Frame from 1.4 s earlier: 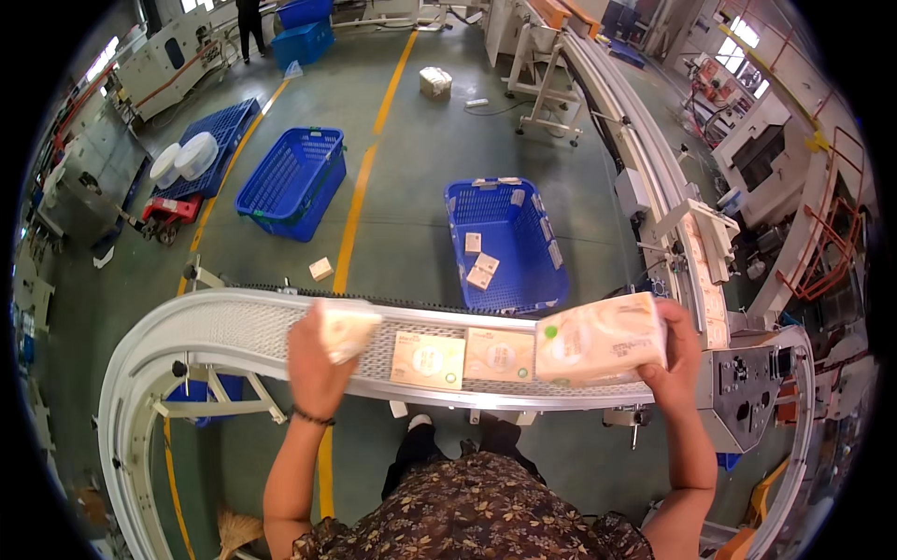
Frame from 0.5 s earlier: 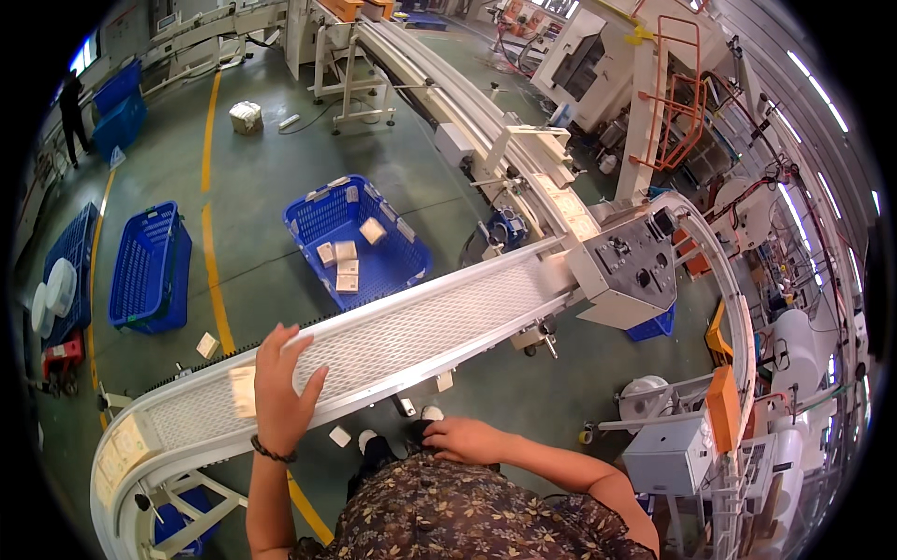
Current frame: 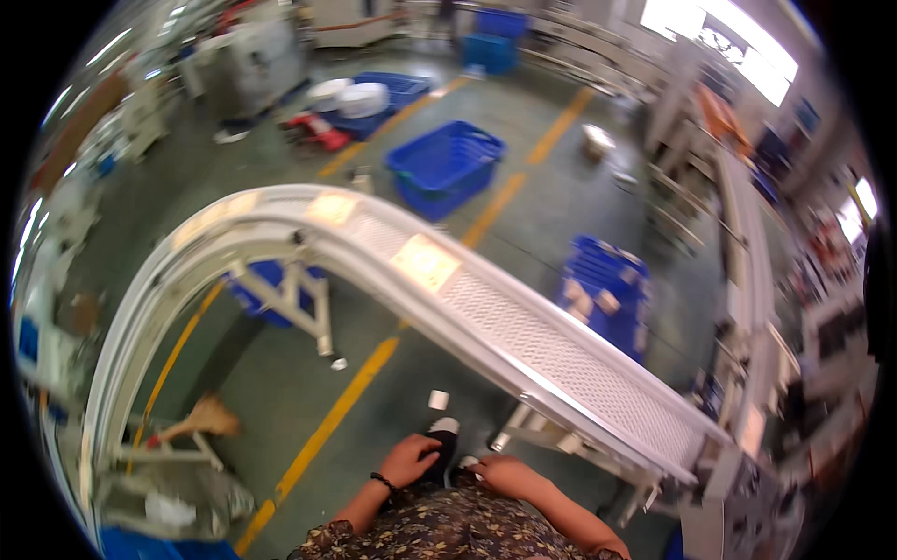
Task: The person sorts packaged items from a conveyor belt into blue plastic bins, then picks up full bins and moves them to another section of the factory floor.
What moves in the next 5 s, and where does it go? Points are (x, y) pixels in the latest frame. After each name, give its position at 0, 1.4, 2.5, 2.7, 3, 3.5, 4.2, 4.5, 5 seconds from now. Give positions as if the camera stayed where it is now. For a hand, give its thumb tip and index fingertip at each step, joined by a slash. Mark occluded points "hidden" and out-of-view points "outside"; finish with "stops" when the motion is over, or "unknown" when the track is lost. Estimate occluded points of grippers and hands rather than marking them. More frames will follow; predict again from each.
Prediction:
small cream tissue pack: (429, 252) (429, 252) (429, 252) (429, 252) (429, 252) (427, 254) (386, 354) (387, 424) (305, 312)
left hand: (436, 456)/(439, 444) (376, 509)/(375, 507) (316, 490)/(317, 489) (348, 450)/(349, 448) (391, 405)/(391, 405) (388, 372)/(376, 372) (364, 368)/(375, 365) (375, 428)/(390, 423) (354, 471)/(361, 468)
right hand: (479, 486)/(476, 472) (438, 412)/(450, 401) (382, 278)/(383, 268) (375, 385)/(368, 380) (449, 314)/(451, 309) (439, 259)/(437, 242) (383, 356)/(388, 343) (373, 412)/(384, 415) (311, 332)/(306, 279)

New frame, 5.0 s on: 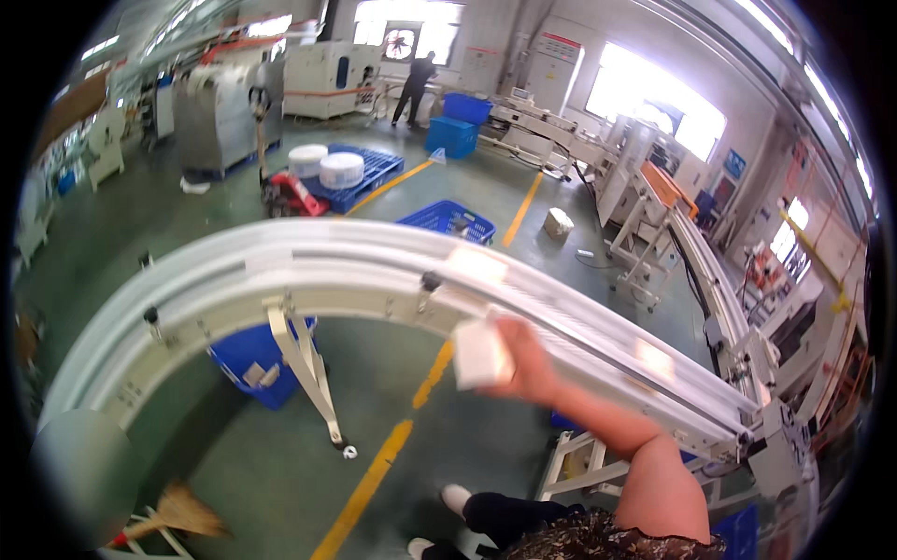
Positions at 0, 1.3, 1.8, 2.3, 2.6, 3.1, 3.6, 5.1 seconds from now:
left hand: (417, 558)/(418, 553) (621, 554)/(613, 554) (667, 536)/(658, 535) (726, 525)/(722, 526) (752, 530)/(748, 531) (744, 554)/(741, 554) unknown

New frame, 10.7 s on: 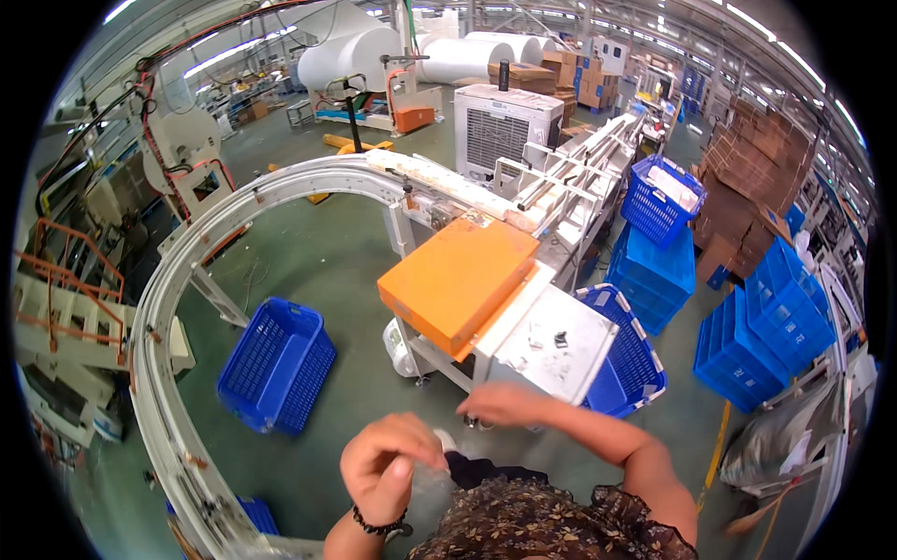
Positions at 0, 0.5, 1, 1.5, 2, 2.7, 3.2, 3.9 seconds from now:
long row of tissue packs: (446, 182) (433, 170) (427, 172) (420, 167) (420, 169) (412, 145) (413, 153) (463, 468)
left hand: (406, 463)/(424, 455) (336, 234)/(338, 239) (372, 176)/(373, 169) (378, 173)/(388, 157) (371, 172)/(380, 158) (365, 150)/(365, 138) (376, 135)/(379, 115) (534, 251)/(564, 210)
right hand: (476, 414)/(464, 410) (485, 209)/(494, 196) (473, 213)/(490, 201) (463, 209)/(482, 198) (455, 200)/(474, 189) (458, 175)/(467, 154) (441, 210)/(452, 169) outside

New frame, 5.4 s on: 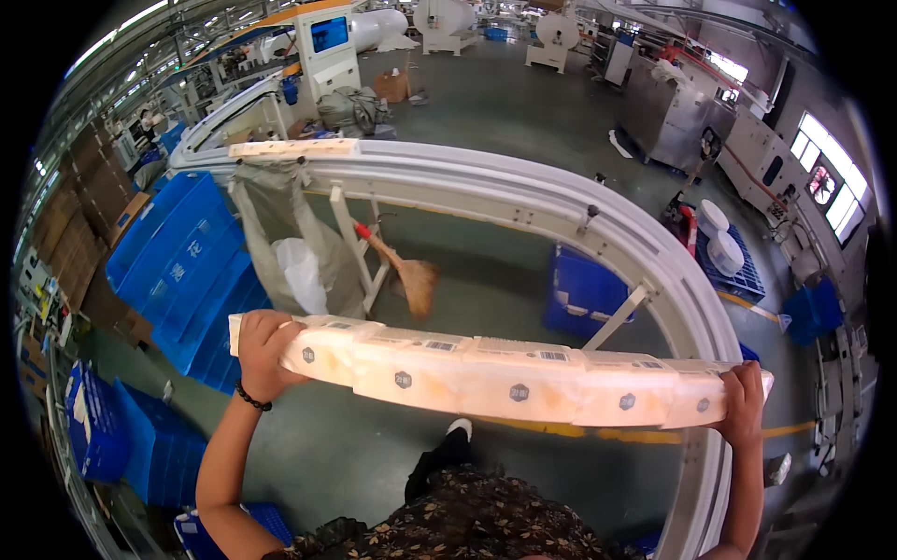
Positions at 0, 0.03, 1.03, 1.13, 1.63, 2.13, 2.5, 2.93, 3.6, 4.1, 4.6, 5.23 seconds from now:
long row of tissue packs: (498, 379) (506, 355) (528, 208) (519, 208) (435, 189) (393, 165) (333, 155) (308, 158) (309, 148) stops
left hand: (320, 364)/(300, 329) (331, 339)/(314, 303) (452, 184)/(452, 163) (440, 176)/(440, 152) (395, 243)/(387, 238) (406, 161)/(389, 161) (391, 384)/(393, 391) (344, 370)/(342, 372) (344, 274)/(341, 279) (432, 204)/(432, 209) (554, 33)/(564, 35) (379, 47)/(379, 53)
right hand: (695, 415)/(727, 375) (697, 395)/(727, 354) (616, 227)/(622, 206) (600, 220)/(604, 198) (575, 222)/(577, 202) (478, 182)/(479, 186) (400, 178)/(402, 178) (356, 189)/(363, 184) (451, 200)/(444, 190) (571, 190)/(562, 178) (588, 220)/(575, 217) (446, 214)/(435, 212)

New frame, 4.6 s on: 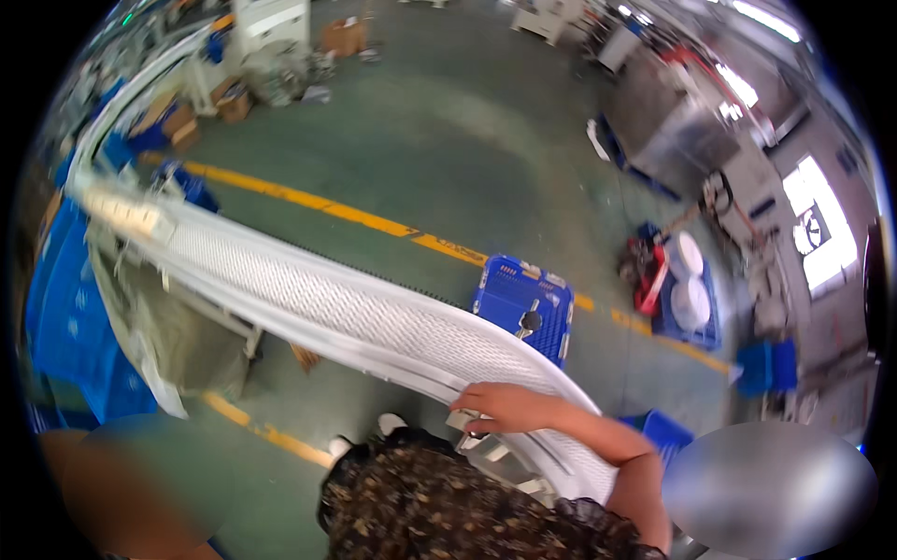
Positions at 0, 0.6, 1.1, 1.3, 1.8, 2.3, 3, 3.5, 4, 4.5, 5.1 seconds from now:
long row of tissue packs: (126, 214) (126, 214) (123, 212) (102, 210) (84, 189) (62, 197) hidden hidden hidden hidden hidden
right hand: (469, 431)/(454, 408) (245, 392)/(236, 378) (168, 213)/(183, 194) (136, 220)/(145, 197) (103, 209)/(109, 187) (83, 244)/(76, 233) (141, 433)/(142, 448) (163, 386)/(168, 382) (105, 402)/(106, 401) (37, 348)/(35, 344) (54, 309)/(57, 303)

